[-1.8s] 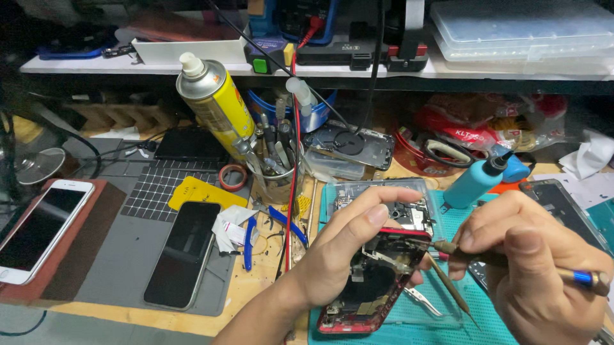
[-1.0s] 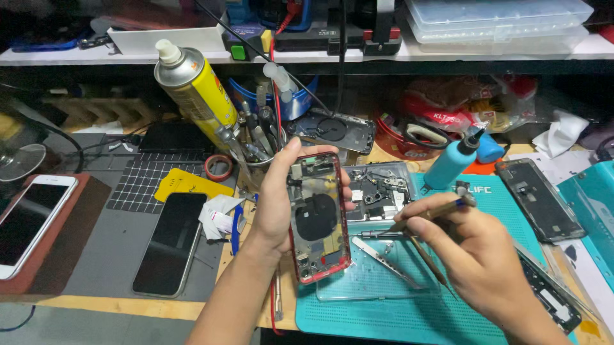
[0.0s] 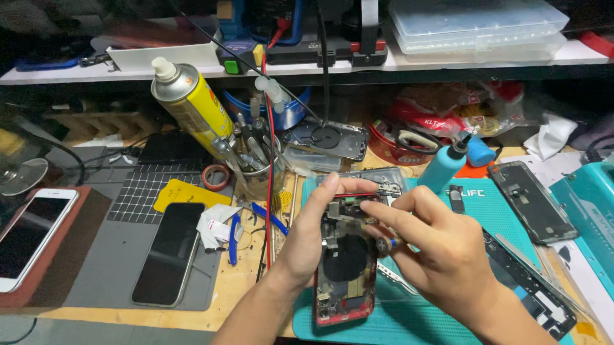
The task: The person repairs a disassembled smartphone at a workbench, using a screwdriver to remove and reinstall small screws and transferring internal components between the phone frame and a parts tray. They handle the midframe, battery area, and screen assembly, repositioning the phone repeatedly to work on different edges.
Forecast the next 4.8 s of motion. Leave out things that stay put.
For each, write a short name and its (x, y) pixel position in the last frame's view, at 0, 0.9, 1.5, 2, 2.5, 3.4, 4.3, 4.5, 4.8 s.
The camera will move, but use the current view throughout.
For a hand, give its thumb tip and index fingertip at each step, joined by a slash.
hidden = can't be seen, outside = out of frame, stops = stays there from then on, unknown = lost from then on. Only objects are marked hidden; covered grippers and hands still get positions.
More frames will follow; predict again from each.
red phone frame: (346, 261) (356, 271) (351, 275) (348, 282) (349, 277) (359, 278) (355, 281) (357, 255) (352, 190)
brass screwdriver with blue band: (391, 243) (394, 277) (405, 272) (416, 277) (424, 282) (408, 254) (414, 230) (425, 196) (426, 176)
left hand: (328, 177)/(371, 190) (361, 218)/(382, 197) (358, 247)/(377, 201) (362, 252)/(383, 206) (351, 217)/(380, 199) (357, 241)/(383, 216) (358, 229)/(397, 222) (271, 173)/(359, 194) (309, 255)/(332, 178)
right hand: (394, 240)/(368, 203) (390, 263)/(371, 225) (380, 234)/(382, 215) (387, 238)/(389, 225) (377, 255)/(387, 225) (377, 222)/(384, 210) (382, 231)/(384, 218) (399, 199)/(394, 201) (409, 171)/(400, 175)

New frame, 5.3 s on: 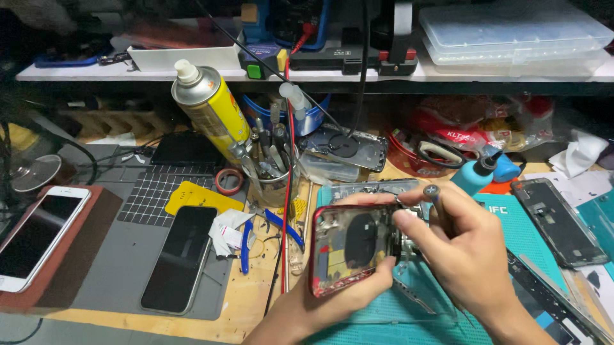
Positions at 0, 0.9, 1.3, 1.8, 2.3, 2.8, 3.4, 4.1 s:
red phone frame: (357, 245) (348, 240) (350, 248) (354, 257) (352, 257) (366, 253) (377, 263) (335, 213)
brass screwdriver with blue band: (440, 210) (415, 216) (414, 218) (406, 215) (411, 211) (417, 203) (412, 209) (409, 212)
left hand: (398, 257)/(385, 194) (365, 245)/(370, 236) (366, 247)/(371, 214) (371, 249)/(365, 207) (365, 247)/(365, 209) (373, 241)/(367, 201) (381, 253)/(371, 218) (347, 229)/(354, 213)
right hand: (400, 218)/(402, 197) (397, 218)/(394, 220) (392, 225)/(397, 222) (380, 225)/(395, 212) (393, 212)/(392, 213) (400, 212)/(402, 224) (400, 218)/(403, 229) (383, 227)/(394, 184)

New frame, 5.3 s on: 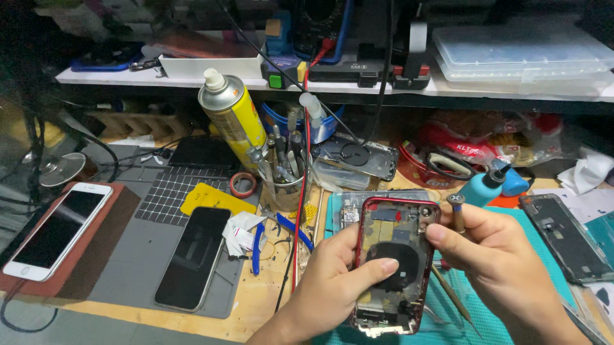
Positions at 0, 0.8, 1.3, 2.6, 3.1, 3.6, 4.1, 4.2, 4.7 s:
red phone frame: (394, 265) (385, 248) (452, 232) (496, 290) (509, 283) stops
brass screwdriver with blue band: (459, 219) (445, 226) (516, 216) (499, 265) (495, 274) (485, 293) stops
left hand: (391, 266)/(400, 236) (385, 247)/(383, 209) (396, 243)/(397, 214) (455, 261)/(454, 242) (399, 226)/(393, 208) (288, 214)/(288, 199) (377, 224)/(375, 200) (364, 216)/(360, 192) (226, 177)/(197, 144)
right hand: (435, 229)/(418, 219) (414, 230)/(421, 239) (483, 211)/(493, 234) (494, 273)/(503, 264) (416, 233)/(426, 217) (323, 228)/(330, 219) (422, 230)/(427, 206) (404, 225)/(407, 202) (281, 214)/(277, 183)

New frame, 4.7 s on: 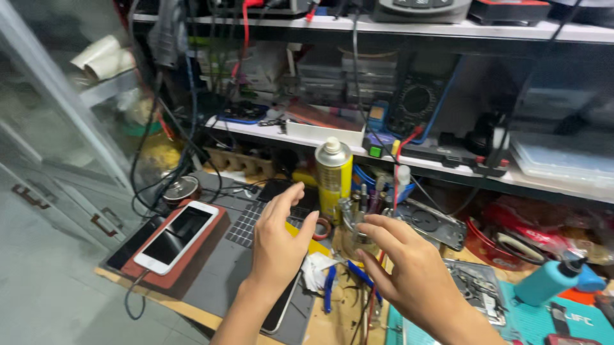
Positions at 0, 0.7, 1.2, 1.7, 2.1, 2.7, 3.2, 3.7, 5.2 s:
brass screwdriver with blue band: outside outside outside outside outside outside (583, 332) outside (340, 229)
black smartphone: (279, 309) (279, 309) (279, 309) (279, 309) (279, 309) (279, 309) (279, 309) (279, 309) (258, 250)
left hand: (314, 215)/(299, 185) (349, 185)/(320, 156) (356, 187)/(326, 156) (392, 239)/(384, 214) (451, 267)/(447, 256) (492, 311)/(490, 291) (453, 293)/(455, 273) (445, 319)/(441, 300) (283, 272)/(249, 224)
right hand: (361, 255)/(361, 229) (368, 243)/(374, 236) (355, 230)/(360, 221) (418, 241)/(423, 230) (525, 287)/(533, 277) outside outside outside (347, 236)/(362, 247)

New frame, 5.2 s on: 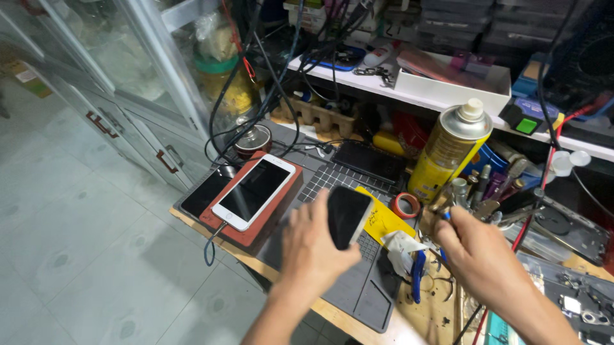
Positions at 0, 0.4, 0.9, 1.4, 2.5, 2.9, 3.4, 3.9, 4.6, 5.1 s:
brass screwdriver with blue band: (448, 218) (440, 228) (462, 244) (488, 246) (459, 228) (472, 233) outside outside outside outside
black smartphone: (342, 225) (362, 241) (360, 250) stops
crumpled white tissue: (403, 251) (403, 251) (404, 235) (406, 226) stops
red tape roll: (406, 205) (406, 205) (406, 205) (406, 205) (407, 203) (400, 203) (393, 196) stops
left hand: (354, 246)/(321, 189) (375, 264)/(347, 206) (383, 220)/(365, 183) (380, 171)/(389, 153) (404, 215)/(399, 191) (401, 208)/(399, 198) (575, 298)/(571, 283) outside/(568, 337) (547, 329)/(552, 319) (532, 313)/(539, 284)
right hand: (436, 221)/(449, 235) (426, 229)/(446, 241) (441, 244)/(458, 250) (464, 249)/(480, 258) (442, 232)/(459, 243) (448, 234)/(463, 243) (594, 305)/(611, 323) outside outside outside

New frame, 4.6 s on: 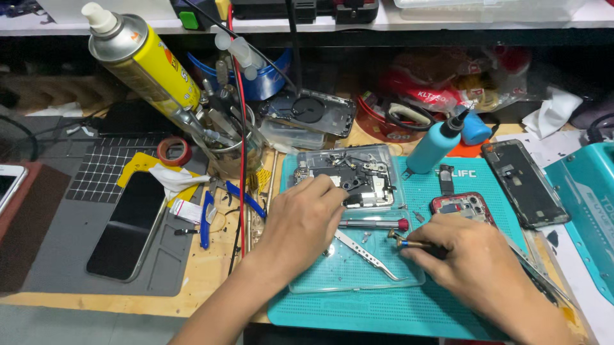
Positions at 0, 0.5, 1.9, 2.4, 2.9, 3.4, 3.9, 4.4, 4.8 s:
brass screwdriver with blue band: (422, 246) (392, 244) (398, 272) stops
dual-lens camera module: (353, 184) (353, 184) (393, 189) (376, 207) (365, 203) (367, 196) (364, 207) (363, 216) (361, 212)
left hand: (340, 211)/(339, 201) (335, 202)/(330, 175) (386, 215)/(380, 156) (374, 226)/(369, 199) (361, 218)/(362, 194) (356, 208)/(367, 182) (362, 224)/(367, 190) (360, 233)/(367, 203) (359, 224)/(368, 198)
right hand: (405, 254)/(412, 245) (387, 255)/(391, 235) (421, 188)/(410, 180) (408, 211)/(405, 197) (395, 226)/(398, 206) (408, 250)/(390, 221) (401, 253)/(382, 230) (392, 253)/(381, 234) (388, 247)/(379, 227)

